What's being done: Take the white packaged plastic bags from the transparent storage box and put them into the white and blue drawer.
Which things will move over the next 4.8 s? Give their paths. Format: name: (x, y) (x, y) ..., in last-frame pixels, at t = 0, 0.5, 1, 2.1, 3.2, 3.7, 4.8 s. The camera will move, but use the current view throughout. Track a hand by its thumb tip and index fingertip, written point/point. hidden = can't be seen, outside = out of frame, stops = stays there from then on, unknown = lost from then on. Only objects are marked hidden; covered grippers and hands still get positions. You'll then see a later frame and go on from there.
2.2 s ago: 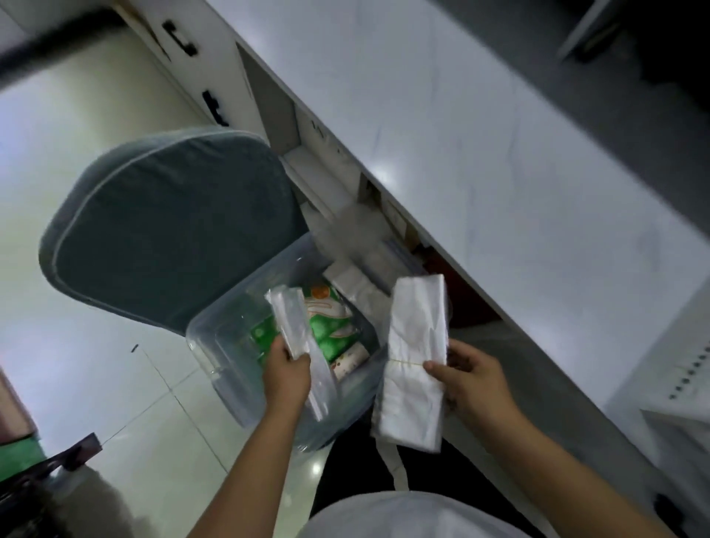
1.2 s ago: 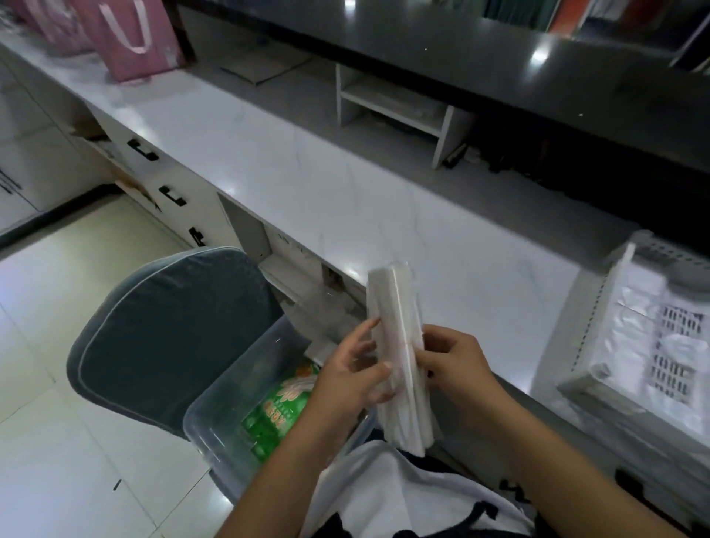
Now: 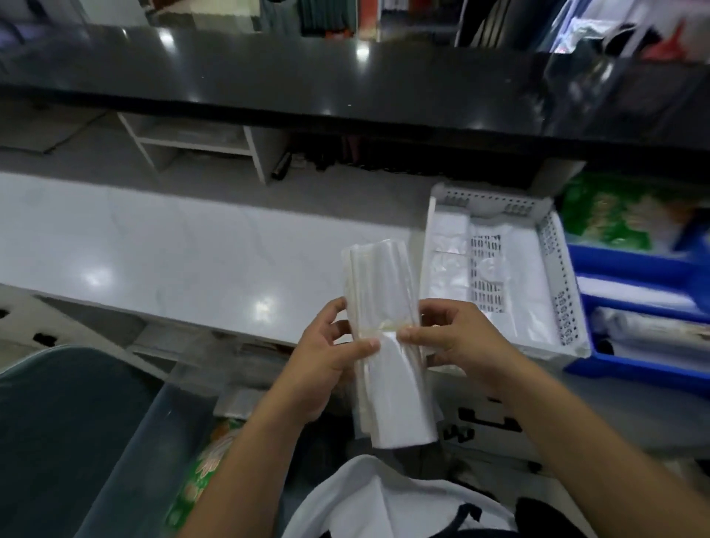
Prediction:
stacked bundles of clear-white plastic bags: (388, 342) (609, 288) outside (666, 261) (641, 263) (649, 264) (649, 264)
left hand: (387, 341)/(370, 298) (602, 300)/(569, 257) (695, 255)/(662, 218) (612, 258)/(620, 241) (597, 254)/(603, 230) (613, 259)/(616, 219) (449, 363)/(406, 323)
right hand: (402, 333)/(401, 319) (661, 350)/(641, 308) outside outside/(686, 247) (688, 273)/(678, 246) (675, 277)/(682, 240) (493, 338)/(475, 297)

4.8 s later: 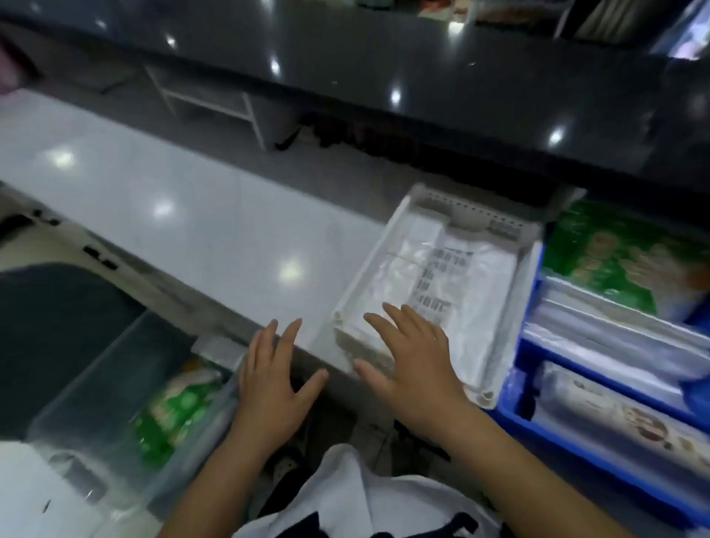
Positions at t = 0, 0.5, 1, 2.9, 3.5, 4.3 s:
white plastic bag bundle with rubber band: (220, 353) (220, 353) (220, 353) (220, 353) (212, 358) (122, 368)
left hand: (330, 368)/(303, 318) (115, 459)/(81, 438) (145, 469)/(128, 454) (186, 350)/(181, 344) (216, 359)/(222, 364) (121, 375)/(112, 373)
right hand: (361, 357)/(369, 310) (153, 407)/(162, 366) (166, 412)/(178, 388) (223, 398)/(213, 378) (233, 408)/(217, 383) (214, 367)/(207, 372)

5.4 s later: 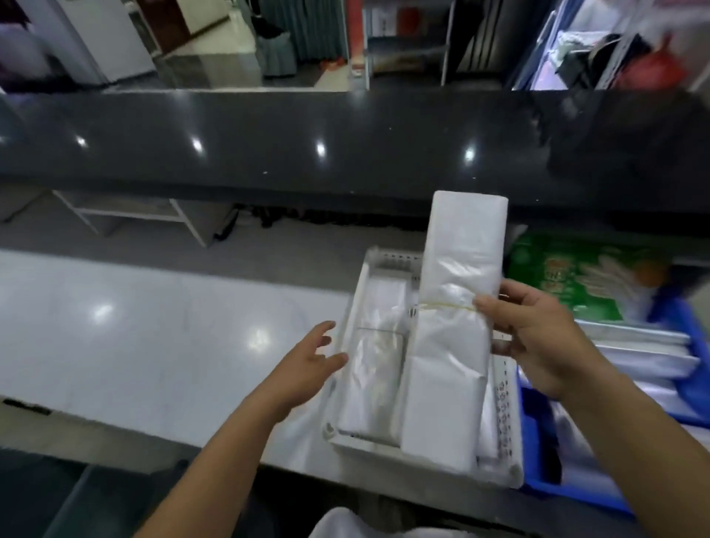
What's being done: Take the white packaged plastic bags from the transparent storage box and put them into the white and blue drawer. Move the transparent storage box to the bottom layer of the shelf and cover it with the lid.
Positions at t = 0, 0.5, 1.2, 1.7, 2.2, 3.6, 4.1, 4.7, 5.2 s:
white plastic bag bundle with rubber band: (453, 327) (421, 344) (377, 344) stops
left hand: (346, 347)/(340, 319) (343, 331)/(359, 313) (345, 334)/(355, 310) (347, 331)/(355, 312) (341, 338)/(344, 312) outside outside outside outside
right hand: (474, 300)/(464, 286) (434, 316)/(428, 313) (380, 381)/(382, 338) (358, 358)/(383, 319) (366, 361)/(377, 318) outside outside outside/(117, 532) (102, 535)/outside

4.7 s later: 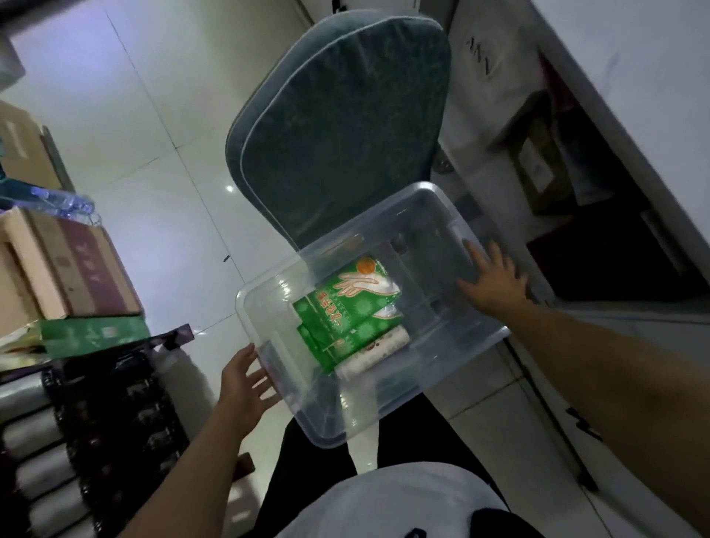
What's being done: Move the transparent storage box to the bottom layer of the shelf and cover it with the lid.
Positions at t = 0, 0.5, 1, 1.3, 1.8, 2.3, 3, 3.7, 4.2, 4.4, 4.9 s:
transparent storage box: (372, 314) (373, 330) (447, 398) (568, 518) outside outside outside outside outside outside outside
left hand: (259, 348)/(272, 349) (242, 328)/(254, 331) (351, 271)/(344, 280) (540, 344)/(506, 348) outside outside outside outside outside outside outside
right hand: (454, 281)/(468, 240) (502, 243)/(483, 271) (694, 499)/(612, 485) outside outside outside outside outside outside outside outside

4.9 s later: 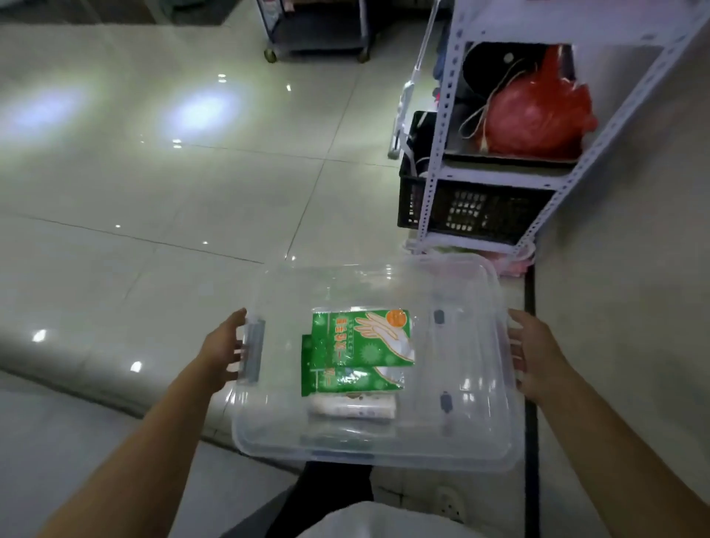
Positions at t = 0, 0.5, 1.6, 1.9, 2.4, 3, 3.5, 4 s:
transparent storage box: (375, 361) (306, 190) (330, 41) (346, 44) (350, 72) (346, 128) (366, 157) (365, 159)
left hand: (248, 314)/(256, 328) (207, 155)/(209, 177) outside/(302, 6) outside (358, 17)/(363, 18) (368, 87)/(369, 90) (387, 117)/(385, 120) (423, 124)/(435, 118)
right hand: (501, 322)/(498, 336) (375, 107)/(372, 122) (370, 8)/(357, 0) (371, 21)/(365, 30) (353, 65)/(349, 72) (335, 128)/(333, 129) (357, 162)/(355, 169) (358, 170)/(361, 178)

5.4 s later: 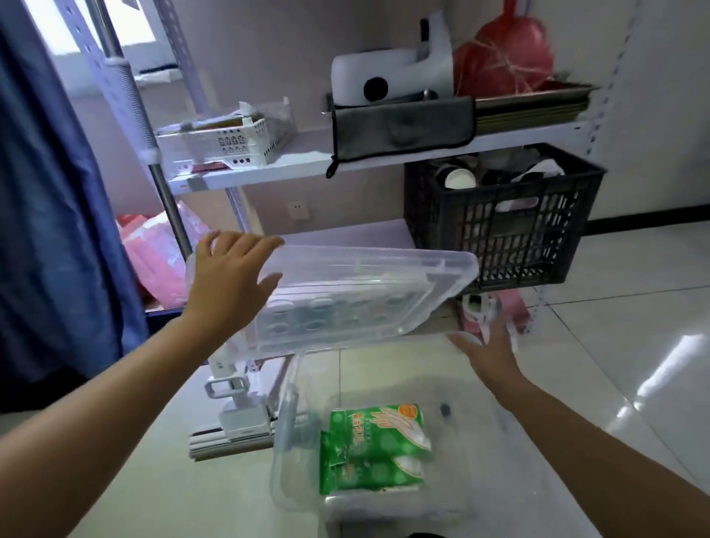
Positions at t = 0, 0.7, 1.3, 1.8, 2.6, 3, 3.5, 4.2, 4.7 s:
transparent box lid: (338, 297) (380, 306) (395, 422) (399, 412) (394, 409) (389, 415) (395, 414) (388, 422) (392, 421)
left hand: (273, 273)/(273, 243) (291, 260)/(283, 238) (377, 406)/(375, 375) (364, 420)/(357, 385) (318, 383)/(314, 366) (290, 399)/(288, 408) (292, 411)/(279, 408) (406, 417)/(397, 381) (408, 416)/(398, 381)
right hand: (448, 332)/(494, 305) (527, 339)/(527, 347) (515, 439)/(527, 403) (426, 417)/(434, 384) (345, 403)/(358, 372) (330, 418)/(338, 382) (332, 419)/(340, 383) (457, 391)/(488, 381) (484, 399)/(507, 397)

